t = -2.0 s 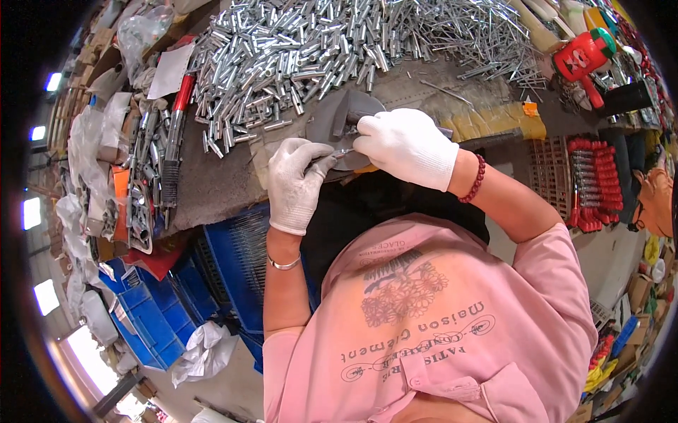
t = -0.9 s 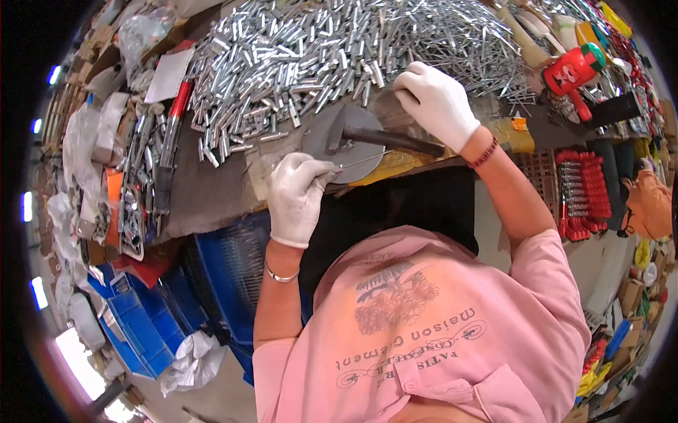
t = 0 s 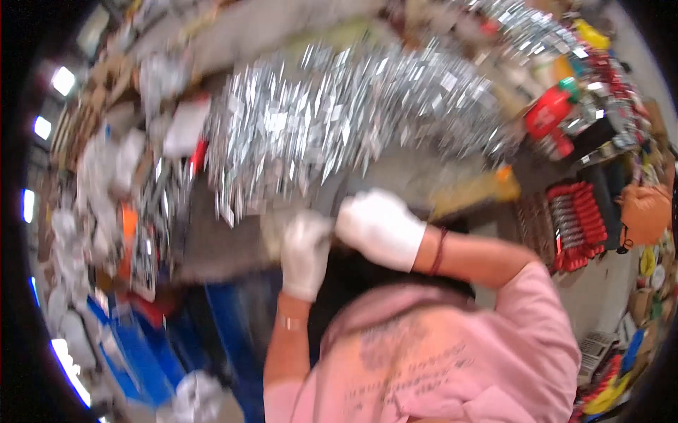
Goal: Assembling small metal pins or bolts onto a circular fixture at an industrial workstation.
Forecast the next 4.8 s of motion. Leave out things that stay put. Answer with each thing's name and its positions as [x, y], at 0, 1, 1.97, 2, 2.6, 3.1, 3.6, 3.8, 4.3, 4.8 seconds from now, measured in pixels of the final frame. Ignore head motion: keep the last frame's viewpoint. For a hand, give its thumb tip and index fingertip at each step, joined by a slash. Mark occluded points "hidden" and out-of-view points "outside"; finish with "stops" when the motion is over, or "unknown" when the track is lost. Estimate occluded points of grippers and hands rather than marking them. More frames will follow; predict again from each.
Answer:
short chrome socket tube: hidden [331, 230] [333, 238] [333, 239] [326, 243] [266, 343] hidden hidden hidden hidden
thin steel rod: hidden hidden [360, 236] [360, 238] [346, 268] [288, 341] hidden hidden hidden hidden
left hand: [324, 236]/[329, 228] [331, 229]/[333, 228] [334, 244]/[330, 236] [334, 244]/[330, 236] [336, 257]/[315, 237] [271, 341]/[264, 341] [261, 349]/[255, 352] [225, 330]/[222, 332] [291, 206]/[290, 200] [309, 214]/[299, 201]
right hand: [351, 233]/[360, 234] [392, 223]/[375, 204] [378, 242]/[380, 231] [379, 244]/[381, 233] [355, 284]/[349, 270] [362, 278]/[346, 266] [359, 281]/[348, 272] [360, 284]/[349, 275] [387, 248]/[384, 242] [404, 187]/[403, 181]

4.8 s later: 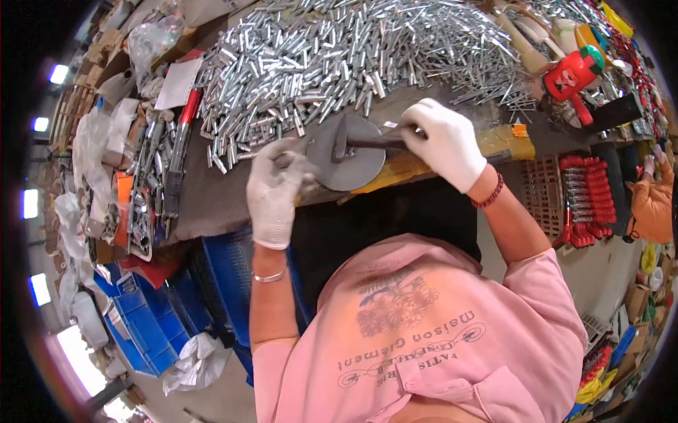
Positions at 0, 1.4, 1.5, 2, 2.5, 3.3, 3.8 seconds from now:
hammer with dark handle: [376, 143] [376, 143] [376, 143] [376, 143] [376, 143] [373, 168] [371, 156]
short chrome socket tube: [295, 162] [329, 180] stops
thin steel rod: hidden [366, 168] [368, 167] [370, 165] [348, 175] [367, 158] [358, 166]
left hand: [301, 158]/[292, 144] [334, 183]/[330, 179] [335, 183]/[331, 179] [334, 181]/[332, 176] [338, 183]/[334, 177] [336, 178]/[331, 174] [332, 179]/[327, 174]
right hand: [410, 129]/[409, 123] [381, 142]/[379, 136] [421, 102]/[421, 99] [388, 127]/[386, 121] [356, 174]/[350, 169] [397, 174]/[369, 156] [386, 170]/[364, 148]

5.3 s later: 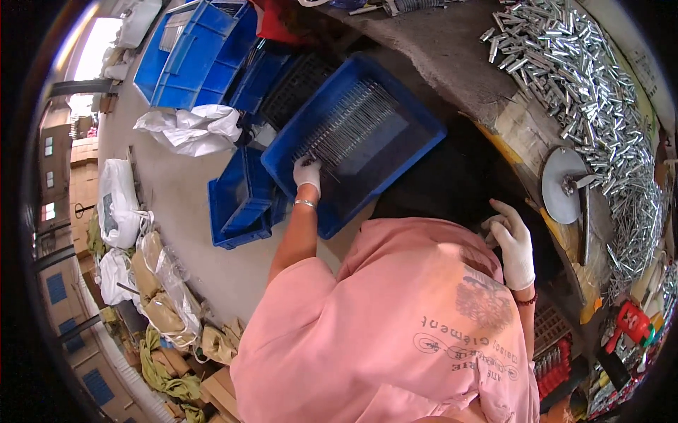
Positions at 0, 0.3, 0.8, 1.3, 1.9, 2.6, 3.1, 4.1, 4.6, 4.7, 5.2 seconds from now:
short chrome socket tube: hidden hidden hidden hidden [533, 141] [532, 166] [543, 178] [536, 184] stops
left hand: [319, 160]/[310, 156] [310, 149]/[305, 144] [360, 69]/[358, 63] [551, 124]/[559, 99] [537, 144]/[540, 131] [530, 168]/[535, 164] [541, 181]/[546, 176] [534, 188]/[539, 183] [529, 186]/[537, 183] [529, 188]/[537, 184] [535, 187]/[541, 185]
right hand: [495, 225]/[492, 202] [493, 224]/[489, 203] [484, 221]/[481, 204] [509, 244]/[509, 231] [602, 241]/[602, 240] [550, 214]/[551, 212] [556, 215]/[559, 214] [546, 210]/[546, 207] [601, 225]/[601, 224] [601, 221]/[601, 221] [569, 215]/[573, 210]

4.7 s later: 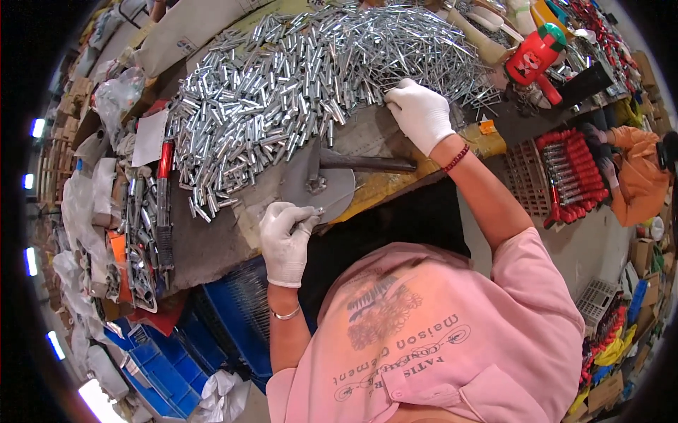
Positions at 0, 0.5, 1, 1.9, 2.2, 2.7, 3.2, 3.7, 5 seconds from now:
hammer with dark handle: [357, 162] [357, 162] [357, 162] [357, 198] [349, 204] [346, 174] stops
short chrome socket tube: [312, 214] [314, 210] [313, 210] [308, 214] [309, 214] [311, 215] [319, 213] [267, 294] hidden
thin steel rod: [337, 201] [337, 198] [327, 205] [335, 204] [333, 206] [338, 203] [342, 233] [294, 294] hidden
left hand: [315, 219]/[310, 214] [315, 213]/[312, 210] [316, 215]/[312, 208] [313, 216]/[307, 210] [316, 219]/[309, 213] [318, 221]/[309, 214] [325, 226]/[303, 206] [274, 296]/[265, 295] [238, 208]/[230, 202]
right hand: [394, 103]/[395, 102] [346, 185]/[342, 179] [330, 203]/[326, 198] [376, 200]/[351, 198] [376, 203]/[339, 196] [359, 207]/[358, 196] [356, 249]/[349, 241] [358, 240]/[342, 225] [364, 228]/[357, 220]

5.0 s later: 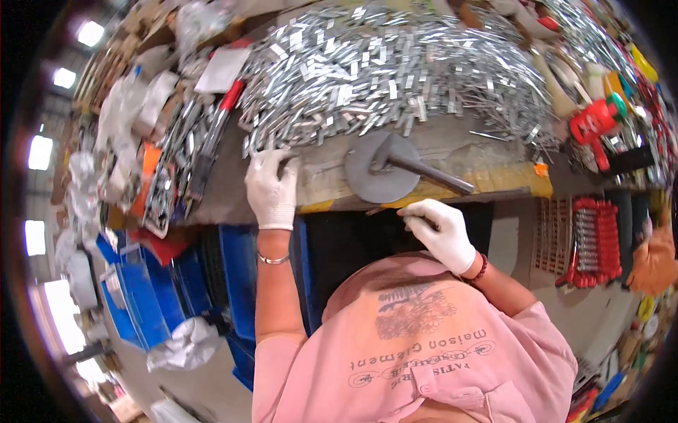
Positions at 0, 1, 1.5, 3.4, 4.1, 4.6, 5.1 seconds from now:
left hand: [291, 164]/[286, 155] [281, 150]/[276, 148] [273, 152]/[266, 147] [430, 254]/[428, 253] [431, 255]/[431, 252] [430, 256]/[430, 255] [431, 183]/[439, 155]
right hand: [408, 223]/[404, 213] [441, 96]/[451, 91] [443, 96]/[451, 96] [449, 122]/[458, 113] [438, 133]/[434, 122] [446, 38]/[439, 23] [508, 27]/[507, 20]

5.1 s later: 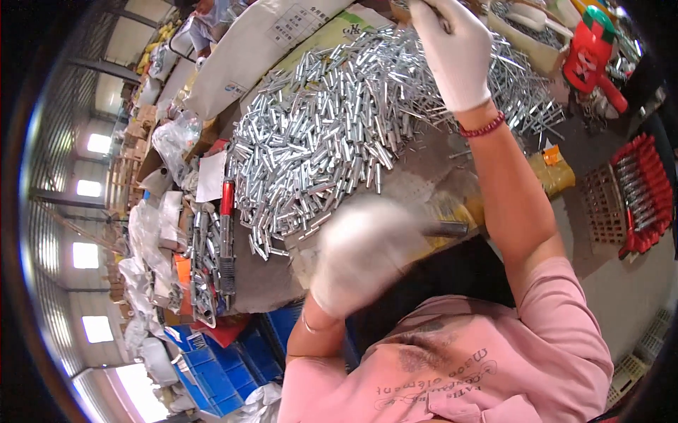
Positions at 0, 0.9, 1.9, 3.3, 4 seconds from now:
handful of chrome socket tubes: hidden [324, 177] [286, 245] [288, 212] [355, 132]
left hand: [412, 242]/[411, 207] [326, 171]/[323, 159] [301, 243]/[291, 225] [296, 203]/[287, 204] [356, 137]/[353, 114]
right hand: [417, 8]/[412, 0] [392, 20]/[389, 16] [374, 41]/[372, 36] [394, 18]/[392, 17] [383, 37]/[383, 37]

